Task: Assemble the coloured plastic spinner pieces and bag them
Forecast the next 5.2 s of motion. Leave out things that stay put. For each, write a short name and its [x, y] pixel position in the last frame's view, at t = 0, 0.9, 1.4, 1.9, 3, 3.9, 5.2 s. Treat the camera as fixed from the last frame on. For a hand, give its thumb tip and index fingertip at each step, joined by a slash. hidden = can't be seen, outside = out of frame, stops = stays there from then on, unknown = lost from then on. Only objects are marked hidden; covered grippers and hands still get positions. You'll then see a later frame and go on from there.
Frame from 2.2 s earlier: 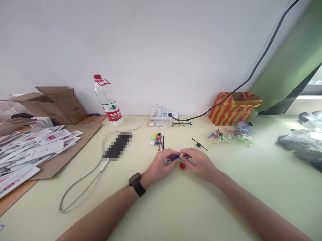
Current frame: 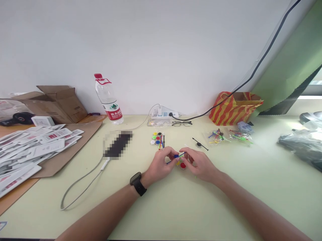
blue plastic spinner: [177, 157] [178, 156] [179, 154] [178, 154] [179, 154] [182, 159] [176, 149]
left hand: [180, 159]/[179, 158] [179, 156]/[180, 157] [178, 155]/[179, 152] [178, 154]/[178, 152] [178, 154]/[179, 153] [182, 160]/[183, 160] [174, 150]/[174, 149]
right hand: [184, 160]/[180, 156] [186, 156]/[181, 156] [186, 156]/[181, 150] [188, 154]/[185, 145] [188, 152]/[184, 147] [191, 147]/[185, 141] [204, 137]/[189, 139]

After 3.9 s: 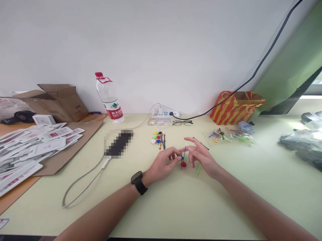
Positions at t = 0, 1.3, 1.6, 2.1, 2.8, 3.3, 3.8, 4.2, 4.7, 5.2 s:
blue plastic spinner: [182, 158] [177, 148] [178, 149] [179, 151] [180, 153] [178, 153] [182, 157] [179, 152] [182, 157] [181, 156]
left hand: [182, 159]/[183, 159] [174, 149]/[174, 148] [175, 150]/[176, 150] [176, 152]/[177, 151] [178, 154]/[179, 153] [177, 152]/[177, 152] [181, 157]/[181, 156] [178, 153]/[178, 152] [180, 156]/[181, 156] [180, 155]/[180, 154]
right hand: [191, 146]/[185, 140] [205, 136]/[189, 138] [192, 145]/[191, 132] [192, 144]/[188, 142] [191, 145]/[191, 135] [192, 144]/[189, 143] [185, 153]/[184, 145] [191, 147]/[185, 144] [183, 156]/[183, 146] [191, 147]/[194, 135]

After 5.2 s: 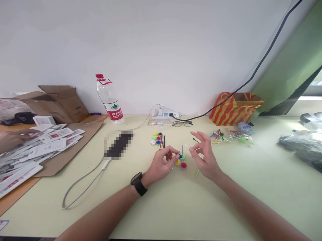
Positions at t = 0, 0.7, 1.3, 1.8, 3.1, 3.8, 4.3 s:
blue plastic spinner: [181, 157] [184, 155] [203, 136] [197, 147] stops
white spinner disc: [172, 165] [172, 165] [172, 165] [172, 165] [171, 165] [173, 161] [175, 157]
white spinner arrow: [189, 147] [189, 147] [189, 147] [189, 147] [189, 149] [192, 144] [199, 139]
red spinner disc: [184, 165] [184, 165] [184, 165] [184, 165] [186, 172] stops
green spinner disc: [183, 157] [183, 157] [183, 157] [183, 159] [184, 164] stops
red spinner arrow: hidden hidden [201, 159] [201, 159] [203, 169] [197, 165] [197, 165]
left hand: [180, 156]/[180, 155] [180, 156]/[181, 155] [185, 169]/[186, 157] [185, 168]/[187, 159] [173, 167]/[182, 160] [178, 154]/[182, 157] [180, 158]/[181, 159]
right hand: [191, 148]/[194, 136] [183, 158]/[183, 150] [202, 139]/[201, 132] [200, 145]/[197, 145] [193, 151]/[192, 153] [194, 147]/[194, 150] [201, 141]/[201, 143]

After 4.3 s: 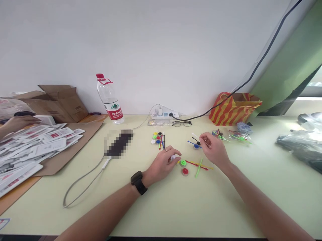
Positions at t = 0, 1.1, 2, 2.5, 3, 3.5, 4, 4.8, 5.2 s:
white spinner disc: [174, 157] [178, 155] [178, 155] [178, 156] [180, 155] [179, 151] stops
white spinner arrow: [198, 139] [177, 154] [178, 157] [177, 158] [179, 156] [181, 153] stops
left hand: [179, 158]/[181, 158] [181, 156]/[183, 154] [181, 157]/[184, 155] [180, 158]/[182, 156] [180, 155]/[181, 155] [179, 154]/[179, 150] [180, 155]/[180, 152] [182, 158]/[182, 154] [180, 156]/[180, 152]
right hand: [200, 141]/[200, 142] [184, 157]/[178, 154] [183, 157]/[178, 154] [182, 157]/[179, 152] [184, 153]/[182, 149] [189, 149]/[186, 145] [190, 149]/[189, 138] [182, 156]/[184, 154] [185, 151]/[185, 146]

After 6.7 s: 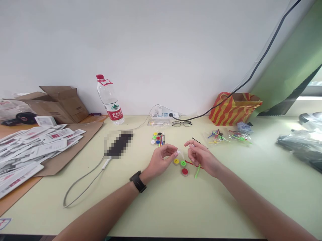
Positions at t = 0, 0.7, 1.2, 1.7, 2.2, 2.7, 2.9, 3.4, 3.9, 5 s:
left hand: [179, 155]/[178, 152] [181, 158]/[181, 155] [181, 158]/[180, 155] [181, 157]/[181, 155] [180, 157]/[180, 154] [181, 158]/[181, 156] [182, 159]/[182, 158] [180, 157]/[180, 155] stops
right hand: [189, 145]/[186, 148] [181, 155]/[181, 150] [187, 149]/[190, 136] [184, 152]/[183, 147] [189, 145]/[183, 149] [186, 148]/[182, 148] [184, 148]/[182, 149] [188, 145]/[185, 146] [188, 145]/[185, 147] [186, 147]/[182, 151]

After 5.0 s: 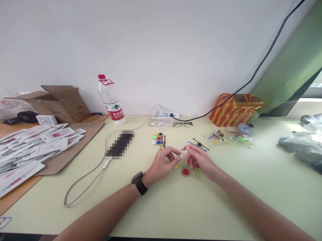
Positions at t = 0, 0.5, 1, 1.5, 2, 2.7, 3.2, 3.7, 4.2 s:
right hand: [187, 147]/[183, 152] [187, 147]/[183, 151] [186, 148]/[183, 152] [183, 151]/[182, 157] [183, 151]/[181, 157] [181, 156]/[182, 160] [181, 156]/[182, 160] [181, 157]/[182, 161] [182, 155]/[181, 156]

